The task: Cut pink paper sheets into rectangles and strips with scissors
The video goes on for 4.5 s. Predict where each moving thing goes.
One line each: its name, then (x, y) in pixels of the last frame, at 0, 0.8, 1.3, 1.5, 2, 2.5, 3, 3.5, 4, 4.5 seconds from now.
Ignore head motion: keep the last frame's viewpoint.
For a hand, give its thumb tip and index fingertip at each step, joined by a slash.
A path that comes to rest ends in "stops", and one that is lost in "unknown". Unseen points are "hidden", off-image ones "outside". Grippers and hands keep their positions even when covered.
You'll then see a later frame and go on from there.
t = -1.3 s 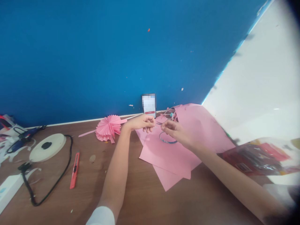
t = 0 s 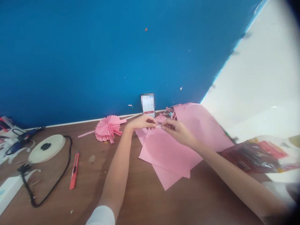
thin roll of white tape: (171, 130) (180, 138) (194, 141) (193, 141) (180, 130) (175, 125) (172, 123) (169, 125) (181, 121) (185, 130)
small pink paper rectangle: (165, 153) (165, 153) (165, 153) (165, 153) (165, 153) (166, 152) (164, 146) (159, 147) stops
white tape strip: (158, 127) (160, 133) (165, 134) (164, 134) (158, 128) (159, 125) (157, 125) (153, 122) (157, 128) (158, 136)
left hand: (157, 127)/(158, 127) (147, 131)/(150, 128) (147, 132)/(150, 129) (147, 133)/(151, 131) (144, 130)/(147, 130) (149, 137)/(150, 128) (145, 142)/(147, 127) (146, 132)/(141, 131) (139, 130)/(141, 127) (139, 136)/(141, 133)
right hand: (164, 127)/(162, 129) (178, 134)/(176, 139) (188, 136)/(183, 137) (188, 135)/(183, 136) (178, 130)/(177, 134) (171, 141)/(173, 130) (167, 138)/(170, 125) (163, 134)/(162, 128) (174, 124)/(174, 124) (177, 132)/(178, 135)

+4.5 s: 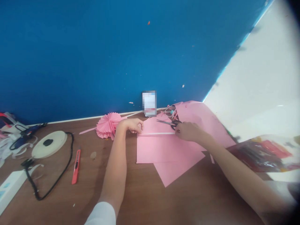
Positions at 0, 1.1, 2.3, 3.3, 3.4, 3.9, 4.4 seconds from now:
right hand: (179, 130)/(179, 132) (176, 125)/(177, 126) stops

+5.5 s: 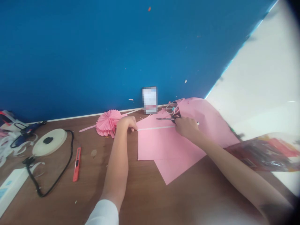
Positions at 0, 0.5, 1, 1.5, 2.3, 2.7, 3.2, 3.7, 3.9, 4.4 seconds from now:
thin roll of white tape: (189, 123) hidden hidden hidden (174, 118) (179, 115) (173, 127) (175, 125) (175, 123) (180, 116)
small pink paper rectangle: (161, 143) (152, 144) (148, 145) (147, 144) (147, 144) (147, 145) (148, 144) stops
white tape strip: (157, 128) hidden hidden hidden hidden hidden (147, 129) stops
left hand: (136, 131)/(135, 129) (168, 122)/(168, 123) (163, 125)/(165, 127) (163, 125)/(163, 127) (162, 127)/(164, 127) (163, 132)/(163, 133) (163, 127)/(165, 128) (161, 123)/(162, 125) stops
right hand: (180, 123)/(178, 124) (172, 121)/(171, 124) (170, 124)/(167, 126) (170, 124)/(168, 126) (167, 126)/(165, 127) (174, 121)/(172, 122) (170, 119)/(161, 116) (168, 119)/(168, 118) (171, 116)/(168, 114) (175, 114)/(172, 109)

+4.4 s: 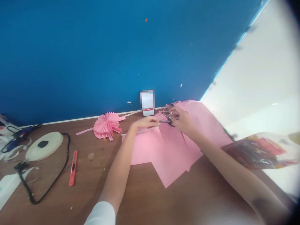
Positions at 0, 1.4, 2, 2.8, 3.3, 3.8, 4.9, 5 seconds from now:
small pink paper rectangle: (145, 145) (146, 140) (147, 139) (149, 142) (151, 150) (154, 157) (144, 154) (143, 154)
white tape strip: (142, 131) hidden hidden (150, 127) (158, 136) (169, 152) (160, 152) (160, 153)
left hand: (160, 125)/(158, 128) (160, 124)/(157, 125) (163, 122)/(162, 125) (148, 133)/(147, 132) (144, 125)/(146, 121) (155, 128)/(160, 124) (156, 129)/(155, 130) (156, 131)/(155, 130)
right hand: (172, 116)/(169, 112) (163, 123)/(163, 121) (164, 122)/(163, 122) (163, 125)/(163, 118) (162, 138)/(160, 137) (157, 133)/(161, 135) (158, 128)/(158, 131) (159, 127)/(159, 126)

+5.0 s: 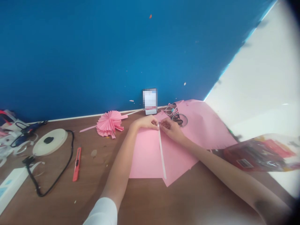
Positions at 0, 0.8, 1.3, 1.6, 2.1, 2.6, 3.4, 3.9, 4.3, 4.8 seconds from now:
white tape strip: (162, 152) (156, 156) stops
left hand: (159, 130)/(157, 129) (154, 132)/(159, 130) (157, 129)/(163, 125) stops
right hand: (161, 126)/(161, 125) (161, 131)/(156, 131) (161, 131)/(156, 130) (161, 131)/(156, 129) (162, 130)/(157, 127) (162, 130)/(158, 126) (163, 129)/(159, 126) (162, 130)/(160, 126) (163, 130)/(158, 126) (163, 132)/(157, 127)

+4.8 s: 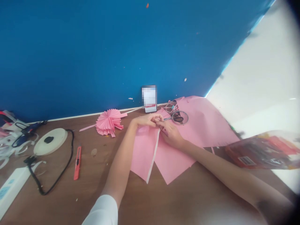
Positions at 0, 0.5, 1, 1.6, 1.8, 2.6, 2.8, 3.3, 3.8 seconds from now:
small pink paper rectangle: (142, 151) (142, 150) (142, 150) (142, 150) (143, 149) (142, 150) (143, 149) (143, 147) (144, 145)
white tape strip: (154, 154) (155, 154) (156, 153) (156, 153) (157, 151) (156, 153) (156, 152) (157, 149) (157, 147)
right hand: (163, 130)/(157, 125) (163, 128)/(159, 124) (163, 128)/(159, 124) (163, 128)/(158, 123) (163, 127)/(158, 122) (163, 128)/(158, 123) (164, 128)/(158, 124) (162, 126)/(158, 123) (164, 124)/(161, 125)

